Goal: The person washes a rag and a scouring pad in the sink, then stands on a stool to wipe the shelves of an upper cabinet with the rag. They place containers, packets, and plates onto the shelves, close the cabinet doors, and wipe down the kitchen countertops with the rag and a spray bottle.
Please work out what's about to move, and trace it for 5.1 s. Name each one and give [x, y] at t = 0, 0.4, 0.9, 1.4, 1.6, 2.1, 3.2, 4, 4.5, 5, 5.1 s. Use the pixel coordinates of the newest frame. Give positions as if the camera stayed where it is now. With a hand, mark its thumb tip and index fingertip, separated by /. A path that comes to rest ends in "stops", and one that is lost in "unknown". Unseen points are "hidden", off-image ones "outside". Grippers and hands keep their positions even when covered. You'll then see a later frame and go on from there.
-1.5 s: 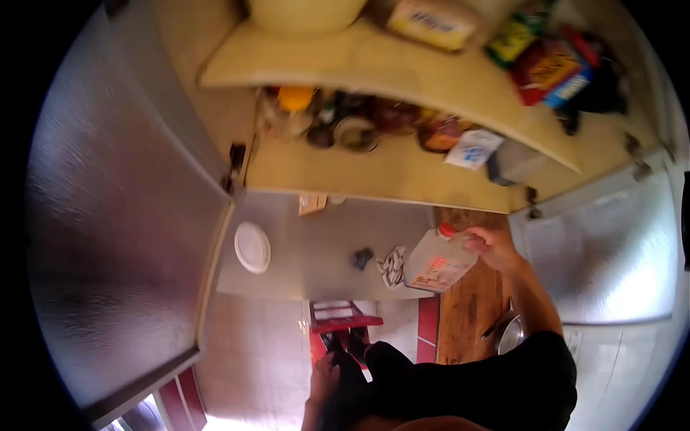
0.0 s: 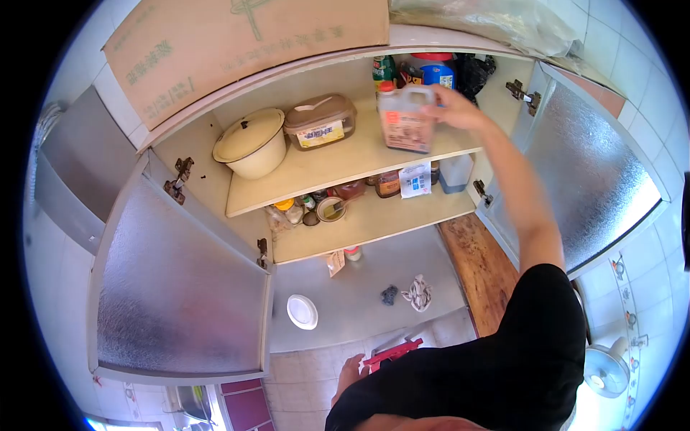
plastic jug with red cap: [406, 119] [459, 104] [449, 97] [455, 99] stops
glass jar with red lid: [353, 254] [353, 254] [353, 254] [353, 254] [353, 254] [347, 249] [379, 112] [365, 96] stops
red and yellow seasoning packet: [405, 74] [405, 74] [405, 74] [405, 74] [405, 74] [405, 74] [405, 74] [405, 74] [413, 91] [421, 89] [422, 86]
right hand: [422, 107]/[423, 93] [476, 92]/[481, 79] [434, 125]/[460, 95] [389, 254]/[388, 251] [390, 278]/[388, 269] [344, 255]/[346, 237] [377, 105]/[389, 73] [366, 106]/[364, 79] [380, 114]/[374, 90] [408, 120]/[405, 109] [409, 117]/[405, 106]

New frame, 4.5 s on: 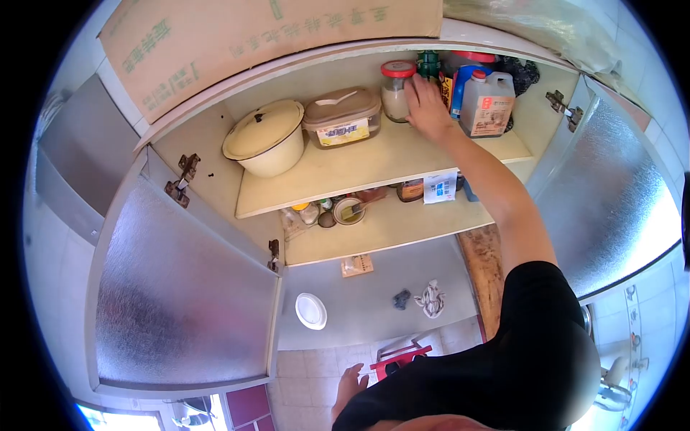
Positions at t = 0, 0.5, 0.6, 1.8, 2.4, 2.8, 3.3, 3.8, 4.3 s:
red and yellow seasoning packet: [446, 91] [454, 89] [455, 86] hidden hidden hidden hidden [457, 135] [457, 135]
tan seasoning packet: [357, 265] [357, 265] [357, 265] [357, 265] [343, 283] [351, 321] [363, 362] [372, 348] [379, 327]
tan cylindrical container: [342, 248] [342, 248] [342, 248] [342, 248] [342, 248] [342, 248] [352, 273] [442, 118] [433, 98]
left hand: [366, 376]/[361, 365] [370, 371]/[366, 359] [370, 371]/[365, 359] [374, 403]/[369, 399] [352, 332]/[342, 324] [350, 326]/[347, 324] [358, 369]/[356, 367] [366, 358]/[362, 353] [370, 343]/[365, 337]
right hand: [410, 114]/[406, 87] [440, 122]/[436, 110] [441, 119]/[437, 107] [367, 266]/[378, 260] [354, 281]/[354, 278] [344, 256]/[346, 241] [359, 273]/[357, 255] [444, 119]/[468, 85] [426, 99]/[442, 66]

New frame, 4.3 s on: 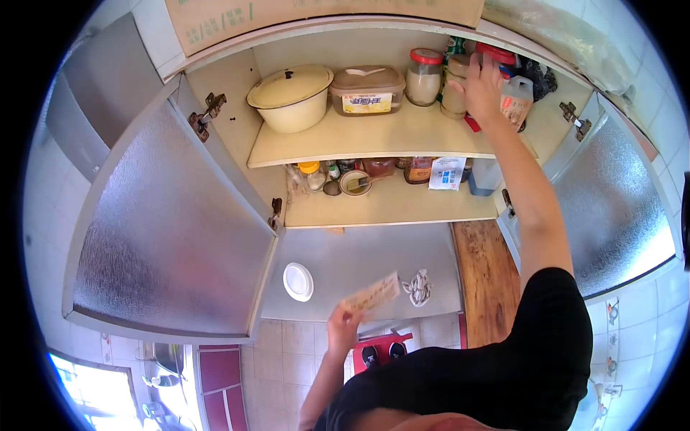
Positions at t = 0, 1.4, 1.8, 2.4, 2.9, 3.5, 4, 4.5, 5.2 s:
red and yellow seasoning packet: [473, 123] [473, 123] [473, 123] [473, 123] [473, 123] [473, 123] [473, 123] [473, 123] [469, 97]
tan seasoning packet: [372, 295] [482, 95] [482, 95] [479, 93] [478, 92] [480, 92] [475, 92] [480, 105] [501, 109]
left hand: [360, 310]/[357, 303] [363, 305]/[359, 295] [363, 311]/[360, 300] [365, 314]/[363, 303] [364, 313]/[362, 303] [364, 315]/[362, 304] [369, 311]/[367, 300] [441, 132]/[446, 100] [455, 120]/[463, 98]
right hand: [451, 84]/[471, 58] [483, 119]/[486, 121] [481, 116]/[490, 121] [476, 112]/[478, 120] [477, 111]/[488, 117] [476, 114]/[484, 101] [478, 89]/[492, 74] [483, 75]/[482, 67] [511, 87]/[510, 76]

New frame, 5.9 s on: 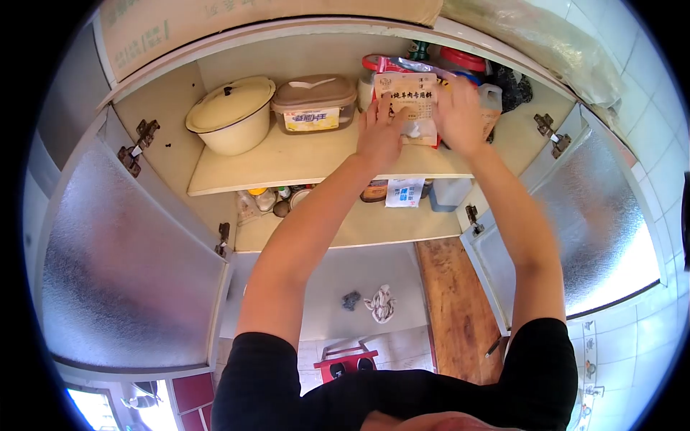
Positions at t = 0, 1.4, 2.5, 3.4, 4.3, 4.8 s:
red and yellow seasoning packet: [415, 69] hidden hidden [446, 101] stops
small tan cardboard box: hidden [282, 245] [284, 291] [337, 83] [298, 70] [305, 75]
white oval plate with flower pattern: [255, 299] [255, 299] [264, 297] [284, 357] stops
small white spoon: [310, 83] [310, 83] [310, 83] [310, 83] [294, 83] [297, 92]
left hand: [396, 138]/[404, 108] [310, 400]/[306, 395] [265, 303]/[264, 307] [294, 376]/[280, 371] stops
right hand: [434, 104]/[438, 89] [319, 275]/[319, 264] [294, 294]/[297, 291] [359, 94]/[366, 74] [300, 85]/[298, 79] [304, 90]/[303, 81]

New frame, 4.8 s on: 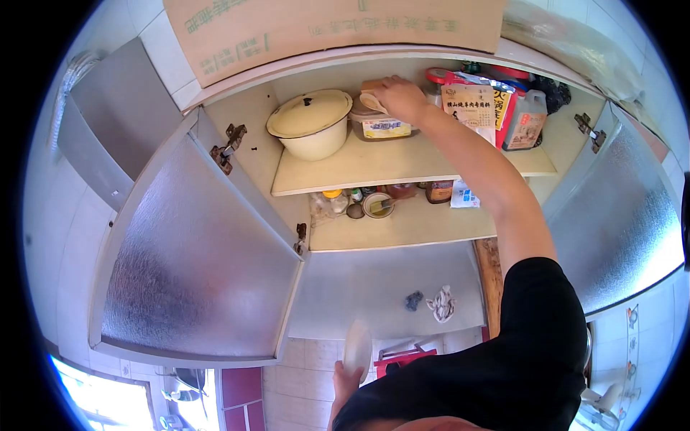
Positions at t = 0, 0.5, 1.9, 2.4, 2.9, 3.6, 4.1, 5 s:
white oval plate with flower pattern: [358, 350] [366, 348] [401, 284] [393, 176] [425, 158] [429, 151] [431, 153] [434, 217]
small white spoon: [373, 103] [367, 114] hidden [395, 98] stops
left hand: [361, 369]/[346, 366] [368, 369]/[353, 364] [368, 312]/[359, 299] [329, 325]/[327, 312] [338, 354]/[335, 345] [350, 352]/[347, 343] [338, 355]/[335, 347] [303, 383]/[300, 377]
right hand: [383, 102]/[380, 94] [379, 106]/[381, 104] [432, 286]/[426, 278] [442, 181]/[431, 174] [466, 150]/[458, 154] [465, 152]/[473, 152] [447, 174]/[448, 173] [442, 239]/[439, 236]

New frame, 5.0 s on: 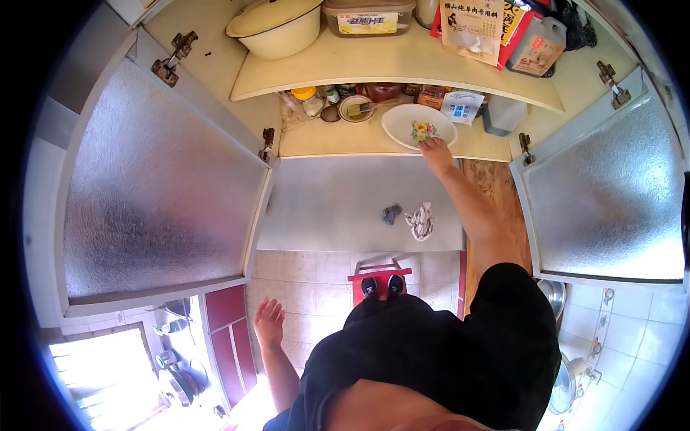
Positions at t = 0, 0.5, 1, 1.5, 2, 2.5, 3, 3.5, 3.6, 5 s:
white oval plate with flower pattern: [418, 127] [402, 156] outside [393, 58] [404, 50] [408, 57] [423, 146] [420, 127] [408, 128] [398, 113]
left hand: [269, 305]/[266, 298] [237, 312]/[234, 309] [252, 298]/[252, 295] [259, 302]/[257, 297] [267, 292]/[263, 289] [231, 299]/[228, 293] [233, 317]/[229, 312] [214, 316]/[209, 311] [199, 314]/[193, 307] [187, 295]/[180, 290]
right hand: [425, 152]/[422, 148] [437, 166]/[429, 157] [407, 14]/[408, 7] [391, 74]/[394, 61] [396, 67]/[386, 79] [414, 76]/[403, 79] [426, 167]/[426, 164] [424, 154]/[424, 148] [417, 152]/[417, 146] [418, 122]/[414, 121]

